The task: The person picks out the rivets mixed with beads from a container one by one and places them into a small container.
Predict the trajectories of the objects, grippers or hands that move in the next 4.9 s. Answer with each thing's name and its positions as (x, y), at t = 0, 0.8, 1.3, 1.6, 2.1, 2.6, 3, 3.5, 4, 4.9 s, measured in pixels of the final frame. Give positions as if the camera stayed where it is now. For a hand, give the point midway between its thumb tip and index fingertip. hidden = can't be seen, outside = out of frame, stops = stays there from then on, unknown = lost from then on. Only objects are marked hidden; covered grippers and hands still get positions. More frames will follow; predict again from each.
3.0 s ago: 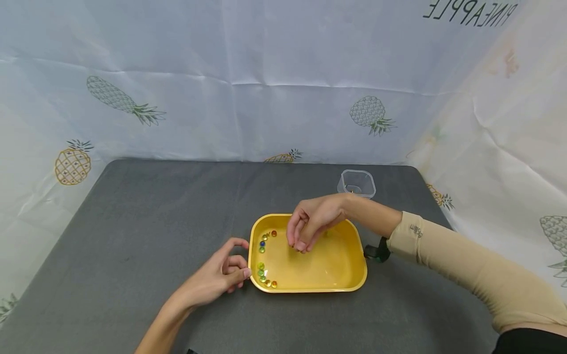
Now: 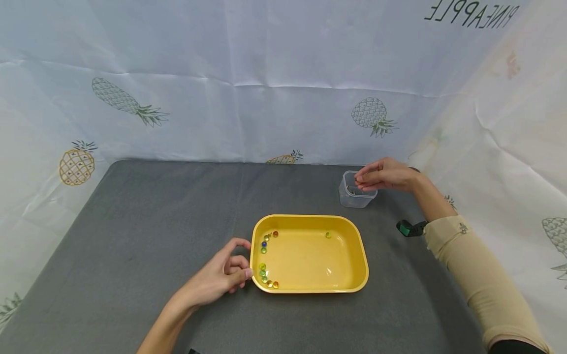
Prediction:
right hand: (360, 180) (359, 180) (355, 179) (349, 179) (333, 182) (311, 193) (298, 204) (281, 217) (270, 232) (268, 243)

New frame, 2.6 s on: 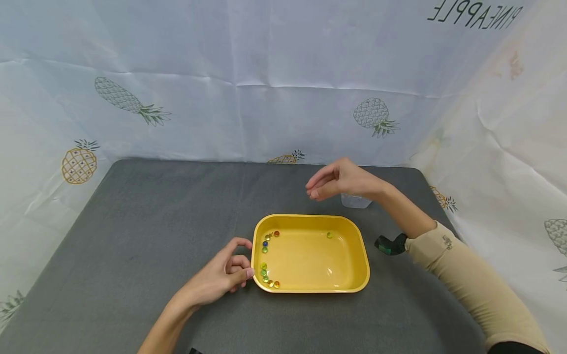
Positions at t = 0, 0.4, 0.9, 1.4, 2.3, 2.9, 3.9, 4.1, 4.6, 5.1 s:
right hand: (313, 193) (300, 204) (283, 217) (272, 232) (269, 243) (269, 242) (269, 250) stops

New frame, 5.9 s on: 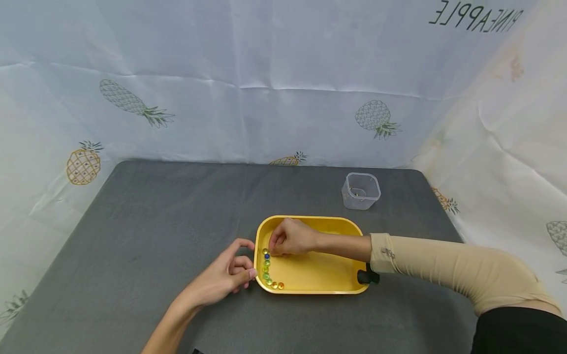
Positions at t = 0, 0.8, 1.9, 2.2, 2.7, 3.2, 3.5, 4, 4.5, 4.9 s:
small metal rivet: hidden hidden (279, 232) (287, 220) (308, 205) (324, 192) (334, 188) (349, 184) (356, 182) (359, 183)
right hand: (271, 255) (271, 258) (279, 233) (289, 223) (311, 205) (328, 192) (339, 187) (352, 183) (359, 180) (362, 181)

